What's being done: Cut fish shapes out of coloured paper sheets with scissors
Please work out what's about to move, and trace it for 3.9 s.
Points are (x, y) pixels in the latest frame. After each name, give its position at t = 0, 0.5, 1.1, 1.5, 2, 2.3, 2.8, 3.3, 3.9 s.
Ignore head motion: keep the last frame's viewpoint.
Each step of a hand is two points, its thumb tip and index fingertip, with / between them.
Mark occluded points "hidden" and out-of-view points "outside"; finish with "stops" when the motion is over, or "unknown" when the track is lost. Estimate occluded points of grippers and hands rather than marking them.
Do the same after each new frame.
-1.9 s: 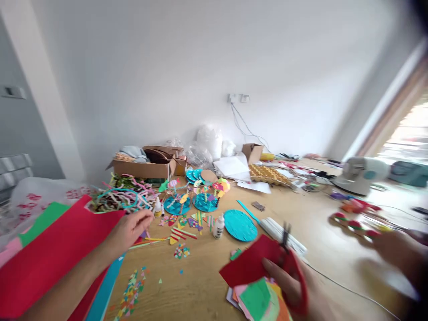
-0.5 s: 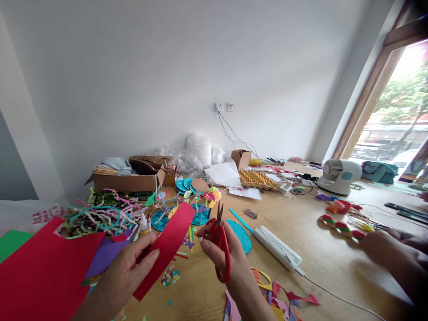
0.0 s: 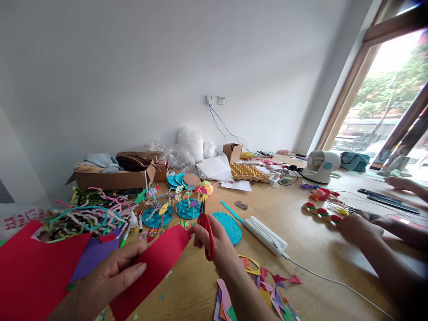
red-handled scissors: (207, 230) (227, 224) (201, 241) (162, 278) (166, 280) (167, 279) stops
red paper strip with fish outline: (154, 266) (171, 228) (138, 234) (111, 238) (129, 240) (134, 241) (133, 241) (133, 243) (140, 242)
left hand: (150, 259)/(160, 251) (133, 238)/(152, 237) unknown
right hand: (192, 224)/(196, 229) (210, 216)/(212, 217) (186, 232)/(188, 240) (150, 290)/(163, 291) (153, 291)/(163, 293) (153, 289)/(167, 292) (155, 287)/(169, 289) (148, 282)/(167, 287) (144, 281)/(166, 285)

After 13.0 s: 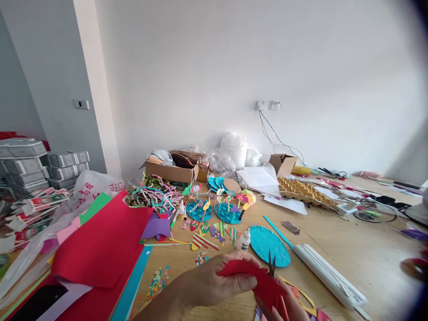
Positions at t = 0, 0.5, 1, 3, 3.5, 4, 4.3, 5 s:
red-handled scissors: hidden hidden (207, 211) hidden (118, 143) (137, 163) stops
red paper strip with fish outline: (253, 276) (252, 260) (182, 200) hidden (71, 118) (88, 144) (85, 148) (91, 148)
left hand: (268, 287)/(273, 283) (255, 254)/(263, 257) (196, 193)/(202, 191) unknown

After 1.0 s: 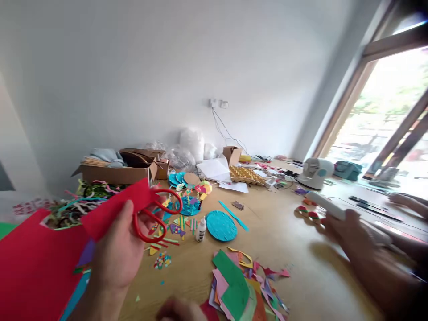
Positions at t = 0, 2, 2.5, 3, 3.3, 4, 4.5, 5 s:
red-handled scissors: (151, 212) hidden outside (7, 171) (5, 173) (23, 173) (21, 173) (17, 173)
red paper strip with fish outline: (117, 208) hidden hidden hidden hidden outside outside outside
right hand: (219, 284)/(217, 283) outside outside outside outside outside outside outside

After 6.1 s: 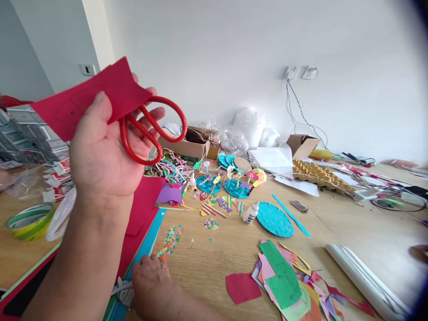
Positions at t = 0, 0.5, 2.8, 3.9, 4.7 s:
red-handled scissors: (144, 123) (143, 121) hidden (152, 167) (152, 165)
red paper strip with fish outline: (91, 98) (87, 95) hidden (122, 151) (120, 153)
grey-white paper fish templates: (124, 292) (134, 278) (188, 201) (188, 201) (183, 199)
right hand: (134, 304)/(138, 277) (140, 285)/(143, 285) (216, 211)/(210, 210) (188, 204)/(190, 199) (181, 212)/(183, 207)

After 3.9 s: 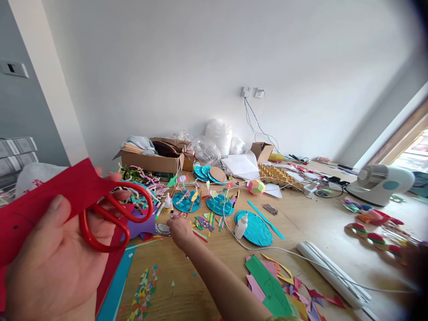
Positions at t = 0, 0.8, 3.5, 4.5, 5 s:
red-handled scissors: (110, 212) (109, 212) (235, 231) (231, 236) (224, 242)
red paper strip with fish outline: (53, 201) (47, 206) (192, 228) (189, 215) (190, 216)
left hand: (66, 190)/(90, 172) (67, 190)/(91, 172) (198, 231)/(193, 230) (208, 230)/(200, 243) unknown
right hand: (166, 233)/(168, 225) (158, 245)/(160, 237) (216, 236)/(222, 226) (211, 235)/(219, 231) (203, 244)/(208, 235)

